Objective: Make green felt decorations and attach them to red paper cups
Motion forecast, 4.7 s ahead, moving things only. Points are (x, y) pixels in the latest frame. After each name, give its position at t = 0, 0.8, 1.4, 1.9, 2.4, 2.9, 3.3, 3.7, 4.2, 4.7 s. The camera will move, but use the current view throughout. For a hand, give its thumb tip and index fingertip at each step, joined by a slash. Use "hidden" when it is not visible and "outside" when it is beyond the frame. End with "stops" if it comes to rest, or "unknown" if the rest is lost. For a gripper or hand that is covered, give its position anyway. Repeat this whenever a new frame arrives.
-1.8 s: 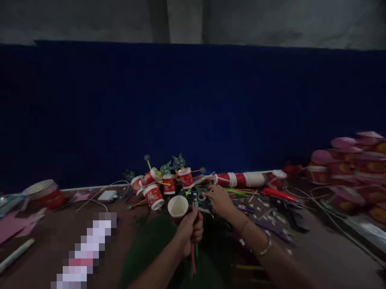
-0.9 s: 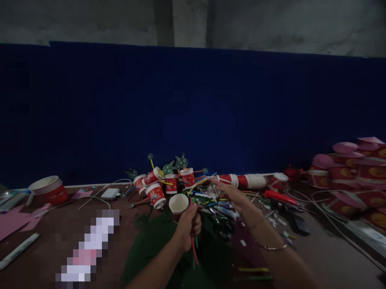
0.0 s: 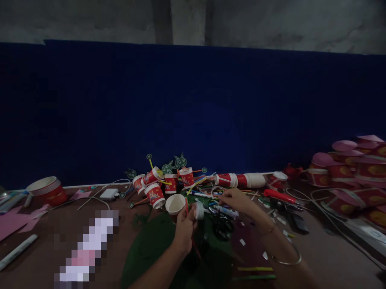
red and green straws: (192, 231) (195, 220) (195, 221) (195, 228) (193, 224) (194, 220) stops
left hand: (197, 206)/(196, 206) (206, 213)/(204, 207) (207, 212)/(205, 206) (203, 207)/(203, 206) (202, 209)/(202, 205) (204, 211)/(207, 207) (201, 210)/(202, 206) (204, 213)/(205, 207) (206, 212)/(206, 206) (203, 210)/(203, 205)
right hand: (216, 196)/(220, 205) (204, 205)/(206, 215) (207, 209)/(199, 209) (211, 209)/(208, 215) (209, 211)/(205, 215) (209, 209)/(197, 209) (211, 212)/(205, 218) (208, 211)/(196, 209) (209, 212)/(205, 219) (208, 210)/(207, 220)

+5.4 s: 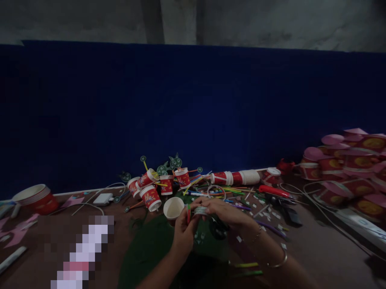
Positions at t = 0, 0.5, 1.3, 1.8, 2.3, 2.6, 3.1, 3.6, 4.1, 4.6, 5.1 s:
right hand: (204, 212)/(203, 222) (203, 208)/(193, 213) (203, 212)/(199, 219) (207, 211)/(207, 222) (206, 212)/(201, 219) (203, 208)/(196, 216) (204, 212)/(197, 222) (207, 217)/(197, 220) (207, 217)/(201, 223) (205, 212)/(205, 223) (208, 215)/(205, 223)

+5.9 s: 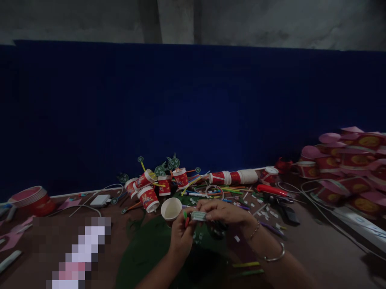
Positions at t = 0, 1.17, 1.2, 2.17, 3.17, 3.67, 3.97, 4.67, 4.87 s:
right hand: (205, 219)/(202, 224) (201, 214)/(199, 216) (201, 214)/(199, 217) (199, 213)/(204, 216) (202, 215)/(206, 218) (204, 215)/(209, 219) stops

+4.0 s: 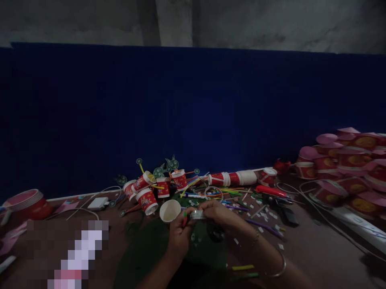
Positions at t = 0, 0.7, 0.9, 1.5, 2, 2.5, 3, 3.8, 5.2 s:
red and green straws: (186, 222) (187, 223) (188, 223) (184, 221) (183, 221) (182, 221) (181, 218) (185, 218) (200, 245)
clear tape roll: (197, 214) (198, 218) (199, 218) (196, 216) (195, 213) (194, 214) (197, 206) (200, 207) (201, 202)
left hand: (194, 218)/(197, 213) (197, 221)/(199, 217) (196, 220)/(199, 216) (195, 218)/(198, 214) (193, 216)/(195, 213) (194, 216)/(194, 212) (194, 211)/(190, 203) (199, 210)/(195, 215) (202, 214)/(206, 221)
right hand: (205, 216)/(204, 220) (205, 217)/(208, 222) (204, 215)/(205, 220) (199, 218)/(201, 221) (202, 216)/(200, 219) (196, 211)/(200, 220) (200, 213)/(201, 211) (203, 214)/(195, 204) (201, 209)/(195, 197)

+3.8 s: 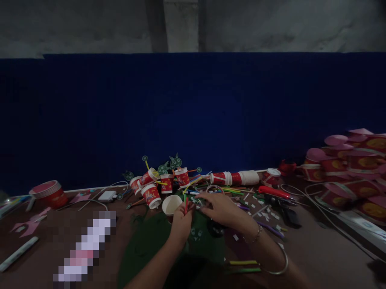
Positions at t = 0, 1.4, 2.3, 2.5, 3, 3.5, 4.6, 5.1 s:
red and green straws: (186, 211) (199, 237) (195, 230) (193, 229) (193, 229) (193, 228) (192, 227) (192, 223)
clear tape roll: (200, 202) (201, 197) (204, 204) (206, 204) stops
left hand: (199, 204)/(195, 209) (202, 209)/(205, 215) (200, 206)/(201, 214) (202, 207)/(203, 215) (204, 209)/(204, 217) (205, 209)/(206, 218) (196, 201)/(203, 217) unknown
right hand: (202, 208)/(196, 199) (201, 203)/(196, 193) (203, 197)/(202, 203) (201, 202)/(201, 208) (199, 204)/(202, 208) (199, 204)/(204, 208) (209, 213)/(200, 203) (208, 212)/(203, 206)

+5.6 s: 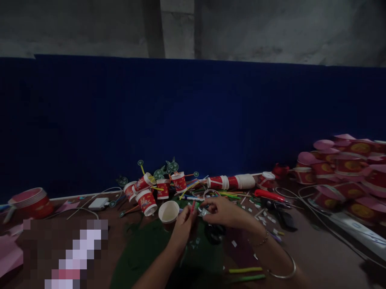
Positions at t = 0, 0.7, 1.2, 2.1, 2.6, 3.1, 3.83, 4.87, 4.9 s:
red and green straws: (189, 228) (188, 228) (188, 229) (193, 231) (197, 237) (191, 237) (189, 233) (189, 229) (189, 229)
left hand: (197, 209)/(195, 216) (196, 208)/(199, 218) (196, 208)/(198, 215) (201, 214)/(201, 229) (208, 222)/(207, 239) (204, 218)/(204, 233) (200, 212)/(200, 223) unknown
right hand: (208, 219)/(200, 211) (207, 219)/(201, 210) (212, 220)/(200, 207) (213, 218)/(200, 206) (206, 208)/(197, 203) (203, 211)/(195, 202) (200, 210)/(204, 207) (204, 213)/(205, 208) (204, 214)/(205, 208)

